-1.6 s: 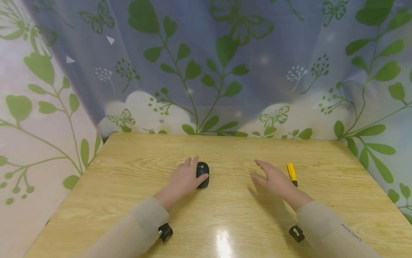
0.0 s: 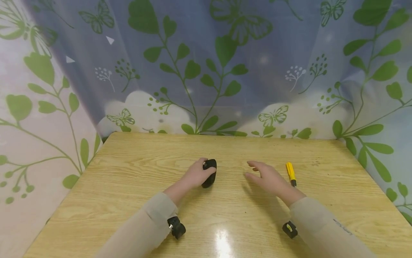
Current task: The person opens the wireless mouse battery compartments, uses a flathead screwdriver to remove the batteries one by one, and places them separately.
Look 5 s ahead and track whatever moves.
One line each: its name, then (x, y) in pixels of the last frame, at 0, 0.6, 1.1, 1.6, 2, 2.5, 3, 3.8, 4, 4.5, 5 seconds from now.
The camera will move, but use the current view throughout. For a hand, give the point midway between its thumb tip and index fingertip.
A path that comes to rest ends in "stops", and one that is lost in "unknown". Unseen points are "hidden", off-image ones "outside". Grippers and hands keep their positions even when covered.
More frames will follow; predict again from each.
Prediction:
black wireless mouse: (209, 173) (218, 174) (220, 176) (221, 175) (224, 176) (226, 178) (229, 180) stops
left hand: (211, 161) (216, 163) (221, 165) (222, 163) (221, 162) (222, 165) stops
right hand: (245, 166) (241, 165) (236, 164) (231, 164) stops

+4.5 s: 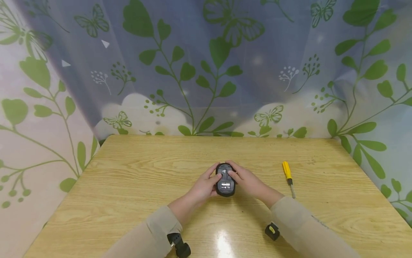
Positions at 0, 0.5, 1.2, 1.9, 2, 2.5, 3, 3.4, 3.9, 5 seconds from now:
black curved battery cover: (226, 166) (227, 166) (228, 165) (229, 164) (229, 164) (229, 165) (230, 165) (231, 164) (232, 166) (233, 162)
right hand: (225, 164) (226, 164) (227, 164) (227, 164) (228, 163) (228, 164) (228, 165) (228, 164) (229, 167) (233, 160)

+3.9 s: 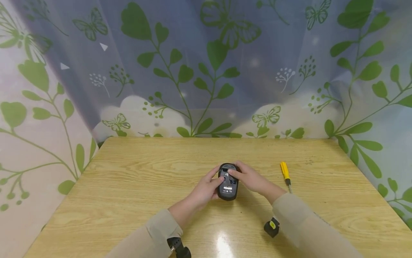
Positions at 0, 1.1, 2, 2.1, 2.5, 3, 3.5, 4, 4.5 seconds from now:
black wireless mouse: (228, 183) (227, 186) (222, 185) (222, 185) (219, 184) stops
black curved battery cover: (230, 166) (232, 163) (236, 160) stops
left hand: (222, 169) (221, 170) (218, 174) (217, 174) stops
right hand: (227, 167) (231, 160) (235, 156) stops

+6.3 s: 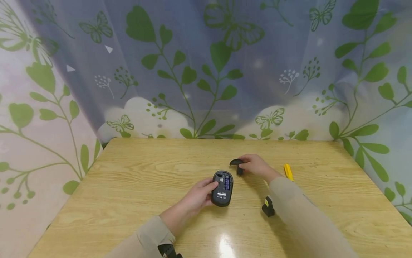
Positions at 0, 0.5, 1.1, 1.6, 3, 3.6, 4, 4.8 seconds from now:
right hand: (237, 160) (235, 160) (234, 161) (236, 163) (235, 162) (243, 161) (256, 161) (282, 166)

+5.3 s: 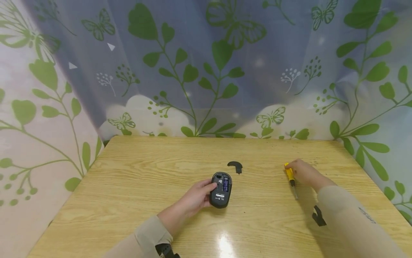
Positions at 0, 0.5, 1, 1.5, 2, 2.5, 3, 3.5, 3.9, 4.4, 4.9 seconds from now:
yellow-handled flathead screwdriver: (291, 176) (290, 178) (288, 177) (288, 174) (288, 166) (290, 164) (288, 165) (284, 164) (280, 165) (274, 166) (272, 165)
left hand: (216, 179) (216, 179) (214, 178) (214, 178) (218, 178) (220, 184) (220, 182) (223, 183) (224, 183) (226, 183) (229, 183)
right hand: (286, 169) (285, 176) (286, 177) (285, 173) (284, 165) (284, 159) (282, 158) (279, 157) (276, 156) (271, 156) (269, 156)

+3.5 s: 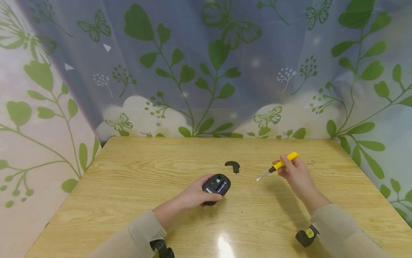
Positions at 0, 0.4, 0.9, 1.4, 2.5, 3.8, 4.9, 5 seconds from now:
black wireless mouse: (216, 188) (217, 188) (220, 188) (223, 188) (223, 189) (223, 194) stops
yellow-handled flathead screwdriver: (281, 163) (276, 164) (271, 165) (268, 164) (260, 167) (251, 171) (256, 172) (256, 172)
left hand: (220, 183) (221, 183) (223, 182) (226, 182) (227, 185) (226, 189) stops
right hand: (275, 156) (272, 155) (268, 155) (266, 155) (257, 159) (246, 166) (253, 163) (253, 163)

